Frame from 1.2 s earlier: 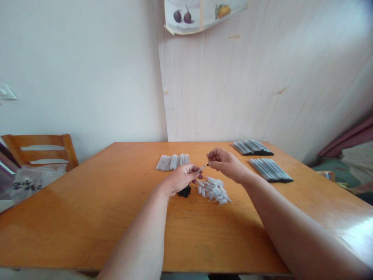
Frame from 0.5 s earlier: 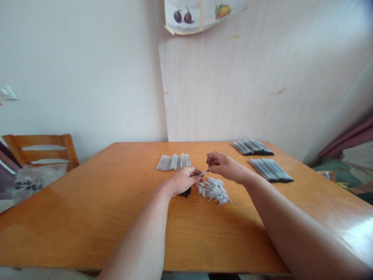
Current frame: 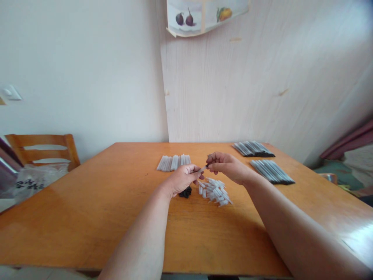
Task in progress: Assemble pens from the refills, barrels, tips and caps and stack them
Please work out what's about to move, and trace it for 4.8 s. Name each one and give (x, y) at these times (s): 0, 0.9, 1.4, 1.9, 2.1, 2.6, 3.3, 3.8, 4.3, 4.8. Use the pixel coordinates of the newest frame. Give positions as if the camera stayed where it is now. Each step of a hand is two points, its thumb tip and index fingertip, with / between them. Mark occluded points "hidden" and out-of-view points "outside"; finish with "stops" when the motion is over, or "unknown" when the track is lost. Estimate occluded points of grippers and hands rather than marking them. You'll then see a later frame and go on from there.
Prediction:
translucent pen barrel: (200, 170) (201, 171) (201, 171) (200, 170) (200, 171) (201, 170) (191, 161) (187, 164) stops
small black pen tip: (207, 166) hidden hidden hidden hidden hidden (188, 149) hidden hidden hidden
left hand: (203, 175)/(204, 176) (205, 174)/(204, 176) (204, 174)/(204, 175) (204, 173)/(204, 176) (205, 174)/(204, 176) (204, 173)/(203, 176) (193, 161)/(194, 160) (183, 154)/(181, 157) (180, 155)/(179, 155) (179, 155)/(179, 155)
right hand: (210, 168)/(208, 164) (206, 165)/(211, 170) (206, 163)/(210, 167) (206, 162)/(208, 167) (204, 163)/(212, 170) (205, 163)/(211, 169) (194, 174)/(198, 178) (194, 176)/(197, 177) (193, 173)/(198, 172) (196, 171)/(196, 176)

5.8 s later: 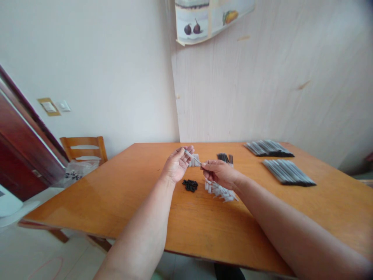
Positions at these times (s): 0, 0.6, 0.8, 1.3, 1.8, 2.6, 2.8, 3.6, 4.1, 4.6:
translucent pen barrel: (192, 157) (190, 153) (189, 153) (191, 156) (194, 156) (185, 151) (185, 152) (190, 155) stops
small black pen tip: hidden (179, 145) (179, 145) (181, 146) (184, 146) (171, 147) (172, 147) (177, 148) (178, 150) (178, 146)
left hand: (184, 149)/(186, 149) (192, 153)/(193, 155) (192, 154)/(192, 155) (194, 155)/(193, 156) (196, 155)/(195, 157) (190, 152)/(186, 153) (190, 152)/(187, 153) (195, 153)/(193, 155) stops
right hand: (202, 164)/(205, 170) (216, 162)/(219, 165) (228, 173)/(230, 174) (230, 181)/(230, 182) (229, 180)/(228, 178) (212, 159)/(213, 158) (210, 159)/(211, 160) (208, 160)/(209, 161) (207, 159)/(210, 161) (205, 162)/(208, 164)

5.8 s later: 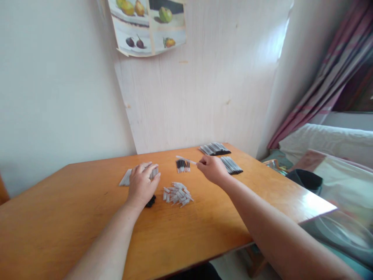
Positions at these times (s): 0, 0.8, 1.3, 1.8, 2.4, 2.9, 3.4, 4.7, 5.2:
translucent pen barrel: (189, 161) (230, 161) (231, 162) (232, 162) (232, 162) (231, 162) (232, 162) (231, 162) hidden
left hand: (158, 174)/(158, 166) (154, 173)/(153, 169) (154, 174)/(153, 171) (154, 174)/(153, 171) (143, 172)/(143, 170) (141, 172)/(141, 170) (143, 173)/(143, 170) (137, 174)/(138, 171) (132, 176)/(133, 174)
right hand: (200, 164)/(202, 169) (235, 166)/(236, 170) (235, 169)/(236, 172) (240, 167)/(239, 169) (240, 167)/(237, 171) (240, 167)/(235, 170) (237, 167)/(235, 170) (239, 164)/(236, 169) (194, 169)/(197, 173)

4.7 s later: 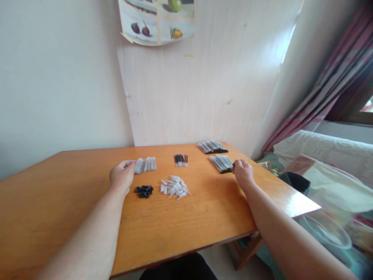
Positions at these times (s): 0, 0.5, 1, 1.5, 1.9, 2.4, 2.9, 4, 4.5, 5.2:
thin black ink refill: hidden hidden hidden hidden hidden hidden hidden (189, 161) (189, 161) (192, 153)
left hand: (134, 165)/(135, 162) (129, 167)/(131, 165) (130, 166)/(132, 164) (132, 166)/(135, 165) (133, 166)/(136, 165) (137, 165)/(133, 159) (152, 167)/(154, 167) (147, 165)/(147, 165) stops
right hand: (236, 162)/(232, 167) (192, 164)/(195, 168) (154, 170)/(160, 170) (151, 172)/(156, 170) (153, 171)/(158, 170) (161, 164)/(163, 166) (163, 163)/(165, 166) (191, 163)/(194, 165) (191, 164)/(195, 165) (192, 159)/(193, 163)

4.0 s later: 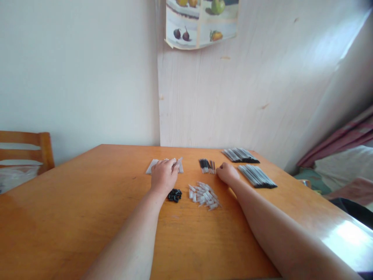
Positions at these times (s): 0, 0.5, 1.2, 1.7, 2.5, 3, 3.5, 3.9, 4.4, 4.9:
translucent pen barrel: (177, 163) (178, 162) (178, 163) (179, 163) (181, 165) (186, 170) (185, 166) (181, 161) (181, 162) (186, 166)
thin black ink refill: (214, 166) (214, 166) (220, 159) (202, 159) (201, 165) (197, 169) (183, 166) hidden hidden hidden
small black pen tip: hidden hidden hidden hidden hidden hidden hidden hidden (185, 184) (198, 165)
left hand: (177, 166)/(177, 166) (178, 166)/(178, 166) (178, 167)/(178, 167) (178, 168)/(179, 166) (178, 170)/(181, 166) (188, 172)/(191, 170) (183, 170)/(185, 167) (178, 167)/(180, 164) (178, 167)/(181, 164) (184, 169)/(187, 167)
right hand: (218, 170)/(220, 171) (218, 171)/(221, 171) (220, 165)/(221, 169) (216, 159)/(218, 161) (214, 162)/(218, 163) (207, 163)/(213, 166) (200, 167)/(203, 170) (187, 194)/(184, 193) (187, 188)/(187, 187) (199, 165)/(200, 164)

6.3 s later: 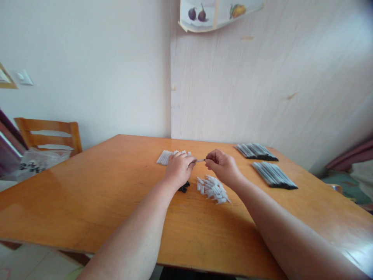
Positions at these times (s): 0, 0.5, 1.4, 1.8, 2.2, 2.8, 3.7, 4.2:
left hand: (195, 164)/(197, 162) (195, 164)/(198, 163) (198, 165)/(200, 164) (198, 166)/(200, 165) (198, 166)/(201, 165) (199, 165)/(200, 165) (187, 146)/(185, 150) (184, 147)/(182, 148)
right hand: (207, 162)/(207, 161) (207, 161)/(208, 158) (211, 154)/(211, 165) (208, 157)/(212, 167) (208, 158)/(211, 166) (211, 154)/(211, 166) (196, 171)/(200, 172) (196, 168)/(200, 171)

